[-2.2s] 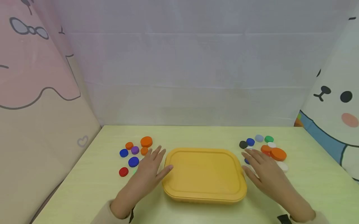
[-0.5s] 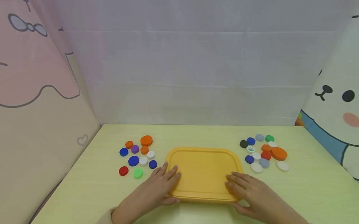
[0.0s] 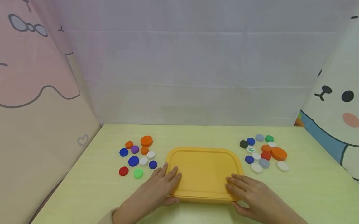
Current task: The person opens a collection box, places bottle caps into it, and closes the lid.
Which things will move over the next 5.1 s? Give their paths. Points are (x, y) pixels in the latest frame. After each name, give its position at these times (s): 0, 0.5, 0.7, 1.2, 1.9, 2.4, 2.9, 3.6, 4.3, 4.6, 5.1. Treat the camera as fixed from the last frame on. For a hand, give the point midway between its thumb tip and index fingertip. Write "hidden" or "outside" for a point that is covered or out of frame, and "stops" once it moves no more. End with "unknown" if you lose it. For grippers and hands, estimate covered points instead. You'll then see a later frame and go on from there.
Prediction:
yellow plastic box lid: (204, 172) (204, 172) (205, 172) (205, 170) (206, 162) (207, 155) (207, 143) (204, 131) (202, 132) stops
left hand: (179, 188) (179, 190) (179, 191) (179, 187) (171, 166) (173, 159) (175, 141) (175, 123) (176, 122) (176, 121) (172, 123)
right hand: (227, 196) (228, 200) (227, 199) (231, 195) (236, 177) (243, 162) (240, 147) (234, 127) (228, 123) (226, 122) (224, 123)

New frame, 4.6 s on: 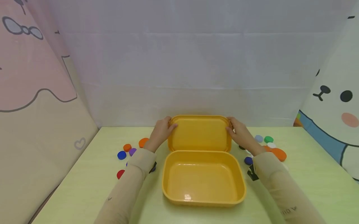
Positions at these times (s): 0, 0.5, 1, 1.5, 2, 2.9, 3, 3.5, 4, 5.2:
yellow plastic box lid: (200, 133) (199, 135) (198, 138) (198, 142) stops
left hand: (175, 123) (171, 125) (171, 130) (174, 133) (175, 133) (172, 148) (172, 151) (170, 163) stops
right hand: (225, 123) (223, 124) (221, 130) (220, 133) (222, 131) (242, 142) (244, 144) (248, 156) (248, 159) (246, 159)

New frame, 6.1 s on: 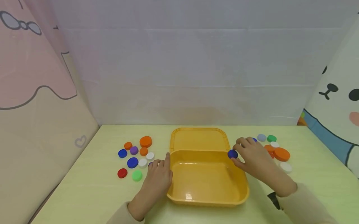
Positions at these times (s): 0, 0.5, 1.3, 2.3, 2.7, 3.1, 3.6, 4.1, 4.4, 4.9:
dark blue bottle cap: (233, 154) (220, 168) (219, 174) stops
right hand: (233, 156) (220, 169) (218, 175) (221, 173) (230, 164) (244, 159) (256, 165) (258, 171) (258, 171) (255, 164)

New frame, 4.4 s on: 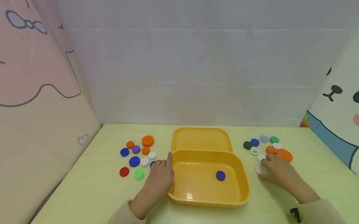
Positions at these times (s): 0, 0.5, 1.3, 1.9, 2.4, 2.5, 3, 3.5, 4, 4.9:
wide white bottle cap: (261, 169) (258, 163) (237, 165) (225, 183) (225, 188) stops
right hand: (260, 172) (257, 165) (237, 169) (226, 186) (224, 190) (224, 190) (224, 190) (227, 174) (246, 159) (265, 164)

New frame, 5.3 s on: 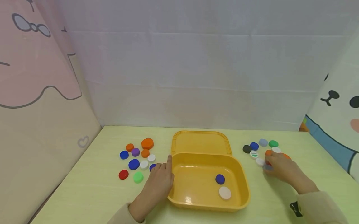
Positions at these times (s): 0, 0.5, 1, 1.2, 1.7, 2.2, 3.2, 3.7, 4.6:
gray-blue bottle cap: (268, 167) (268, 168) (268, 168) (266, 167) (256, 161) (238, 161) (211, 181) (211, 185) (211, 185)
right hand: (265, 169) (267, 169) (268, 170) (266, 169) (256, 164) (239, 164) (212, 182) (210, 186) (213, 180)

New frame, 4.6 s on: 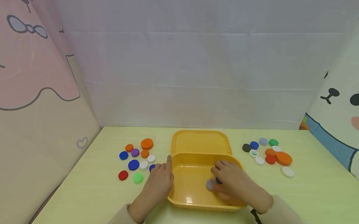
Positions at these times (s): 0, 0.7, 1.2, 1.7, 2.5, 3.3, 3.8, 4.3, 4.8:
small white bottle cap: (259, 161) (259, 161) (259, 161) (259, 161) (259, 158) (260, 158) (260, 159) (256, 155) (244, 152)
right hand: (213, 180) (230, 163) (245, 157) (252, 159) (255, 158) (259, 162) (260, 161) (254, 158) (243, 155)

